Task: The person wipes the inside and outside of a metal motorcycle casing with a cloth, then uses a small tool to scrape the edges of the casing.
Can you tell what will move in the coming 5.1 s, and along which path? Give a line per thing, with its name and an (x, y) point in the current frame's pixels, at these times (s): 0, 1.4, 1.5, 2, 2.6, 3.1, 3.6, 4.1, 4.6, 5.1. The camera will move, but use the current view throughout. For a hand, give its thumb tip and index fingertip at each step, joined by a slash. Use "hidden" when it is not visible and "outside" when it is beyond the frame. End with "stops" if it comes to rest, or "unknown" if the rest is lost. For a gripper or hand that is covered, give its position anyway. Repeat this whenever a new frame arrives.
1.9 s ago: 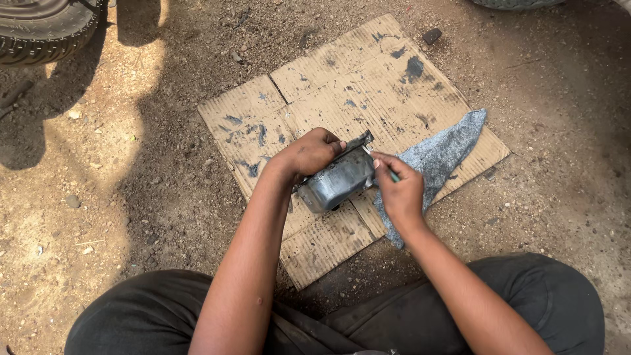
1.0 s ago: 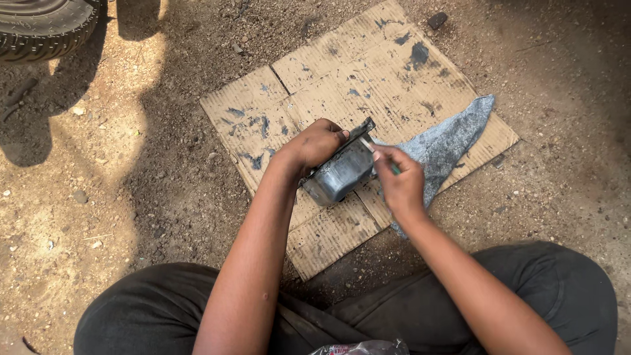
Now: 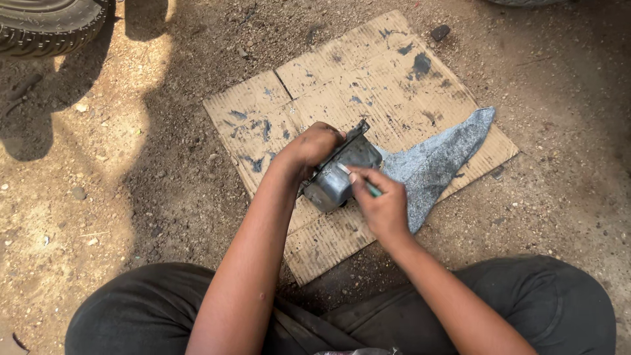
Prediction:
small green-handled screwdriver: (365, 182) (368, 188) (375, 176) (373, 178) (375, 175) (380, 169) (354, 189) (345, 194) (365, 192) (365, 186)
right hand: (352, 180)/(348, 174) (363, 181)/(357, 174) (365, 173)/(360, 165) (363, 173)/(358, 165) (366, 173)/(361, 167) (371, 165)/(366, 158) (343, 188)/(338, 176) (336, 194)/(333, 184) (352, 182)/(350, 173) (355, 184)/(353, 179)

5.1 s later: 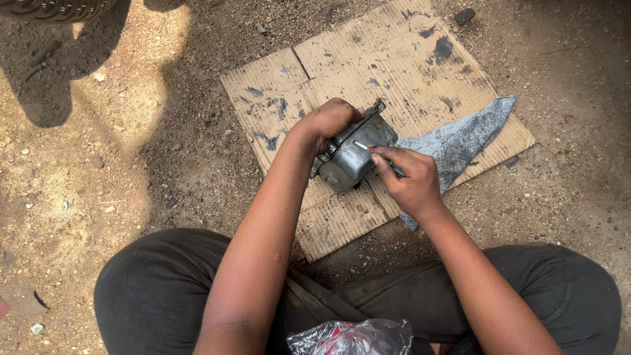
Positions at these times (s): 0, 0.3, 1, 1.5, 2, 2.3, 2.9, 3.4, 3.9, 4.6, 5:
grey metal motorcycle casing: (355, 151) (359, 156) (355, 164) (351, 172) (359, 164) (363, 158) (360, 158) (360, 160) (364, 160) (365, 154) (366, 151)
small green-handled screwdriver: (385, 162) (386, 157) (389, 160) (403, 152) (409, 146) (403, 144) (394, 152) (410, 136) (412, 134) (407, 131) (400, 141)
left hand: (363, 115)/(363, 126) (365, 111)/(367, 124) (364, 114)/(358, 115) (369, 119)/(364, 120) (371, 115)/(363, 120) (374, 113)/(369, 121) (373, 112)/(369, 120) (369, 117)/(368, 131) (376, 114)/(371, 125) (375, 124)/(361, 122) (372, 115)/(365, 117)
right hand: (374, 159)/(373, 154) (377, 154)/(373, 144) (380, 159)/(377, 151) (392, 145)/(390, 139) (398, 136)/(394, 133) (395, 144)/(392, 140) (385, 150)/(379, 148) (401, 128)/(397, 127) (404, 131)/(399, 128) (397, 130)/(394, 126) (391, 144)/(386, 141)

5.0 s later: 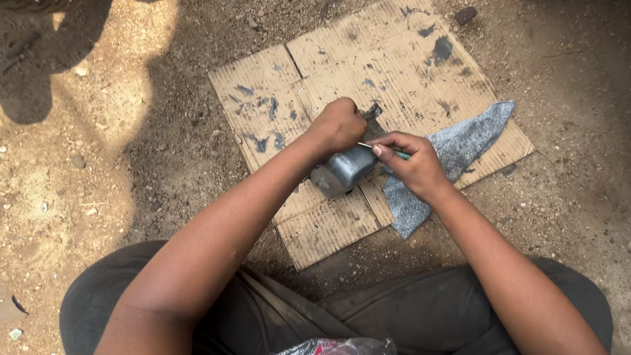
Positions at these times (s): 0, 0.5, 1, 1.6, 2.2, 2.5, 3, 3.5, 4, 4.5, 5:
grey metal motorcycle casing: (348, 162) (355, 155) (360, 153) (355, 154) (355, 154) (355, 154) (355, 154) (357, 155) (352, 153) (353, 159) (361, 165)
small green-handled screwdriver: (388, 151) (404, 137) (428, 122) (429, 123) (434, 120) (435, 115) (433, 116) (432, 118) (395, 132) stops
blue-grey speckled cloth: (454, 151) (454, 151) (454, 151) (454, 151) (454, 151) (454, 151) (454, 151) (454, 151) (437, 165) (418, 143) (398, 132)
left hand: (360, 122)/(353, 124) (361, 121)/(359, 123) (369, 111)/(368, 102) (406, 105)/(398, 104) (370, 43)/(351, 49) (286, 107)/(285, 82) (287, 65)/(282, 56) (368, 106)/(352, 122) (356, 112)/(347, 117) (356, 122)/(354, 125) (371, 124)/(370, 129)
right hand: (378, 154)/(373, 150) (395, 138)/(391, 137) (418, 125)/(425, 115) (417, 126)/(427, 115) (423, 123)/(433, 113) (426, 118)/(434, 108) (424, 117)/(430, 110) (422, 117)/(422, 112) (426, 128)/(439, 107) (421, 108)/(436, 123) (387, 142)/(394, 151)

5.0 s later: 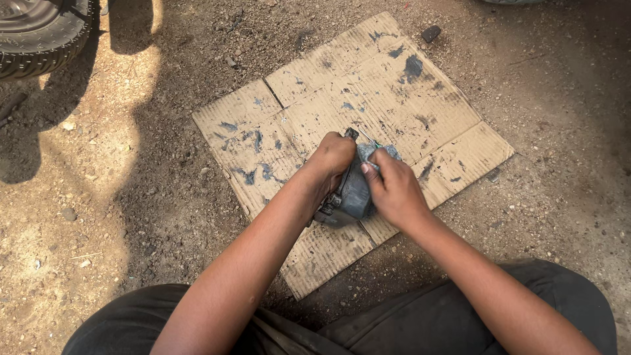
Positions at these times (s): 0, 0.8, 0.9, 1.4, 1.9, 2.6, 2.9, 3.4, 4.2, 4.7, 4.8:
grey metal motorcycle casing: (347, 189) (337, 199) (337, 202) (325, 213) (336, 214) (341, 210) (333, 220) (337, 208) (345, 197) (343, 184) (344, 184)
blue-grey speckled cloth: (377, 158) (368, 211) (364, 217) (346, 191) (361, 205) (363, 226) (353, 204) (356, 218) (381, 277) (395, 252) (420, 230)
left hand: (353, 145)/(353, 150) (329, 148)/(337, 153) (325, 148)/(333, 151) (328, 151)/(334, 158) (325, 149)/(330, 154) (327, 140)/(334, 145) (326, 143)/(333, 149) (324, 143)/(331, 148) (324, 138)/(331, 147) (325, 142)/(331, 145) (328, 140)/(330, 139)
right hand: (370, 162)/(378, 170) (340, 153)/(347, 157) (334, 156)/(340, 156) (340, 229)/(346, 230) (334, 183)/(338, 176) (337, 167)/(340, 165) (347, 236)/(353, 239) (336, 162)/(339, 157) (435, 249)/(407, 227) (464, 243)/(450, 227) (494, 211)/(495, 202)

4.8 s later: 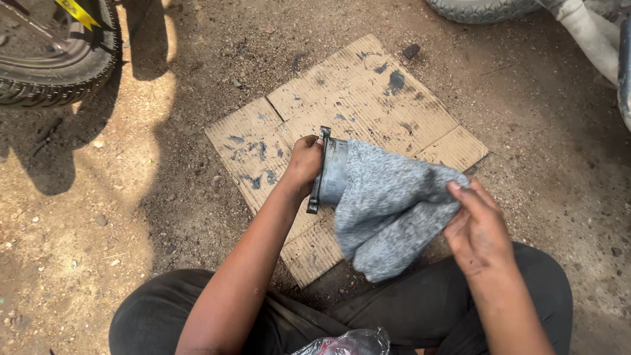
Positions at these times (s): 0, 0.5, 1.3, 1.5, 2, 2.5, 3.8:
grey metal motorcycle casing: (331, 172) (316, 163) (319, 154) stops
small green-handled screwdriver: (366, 149) (366, 149) (366, 149) (365, 148) (372, 133) (405, 117) (347, 145)
blue-grey speckled cloth: (394, 205) (404, 119) (401, 119) (401, 119) (381, 113) (376, 121) (376, 121)
left hand: (321, 141)/(324, 141) (299, 144)/(308, 143) (318, 127)/(320, 143) (317, 126)/(320, 141) (315, 123)/(321, 137) (315, 122)/(323, 142) (316, 120)/(326, 140)
right hand: (454, 187)/(454, 179) (411, 142)/(435, 118) (369, 160)/(379, 153) (375, 155)/(380, 148) (381, 129)/(381, 123) (415, 107)/(416, 114) (339, 143)/(357, 154)

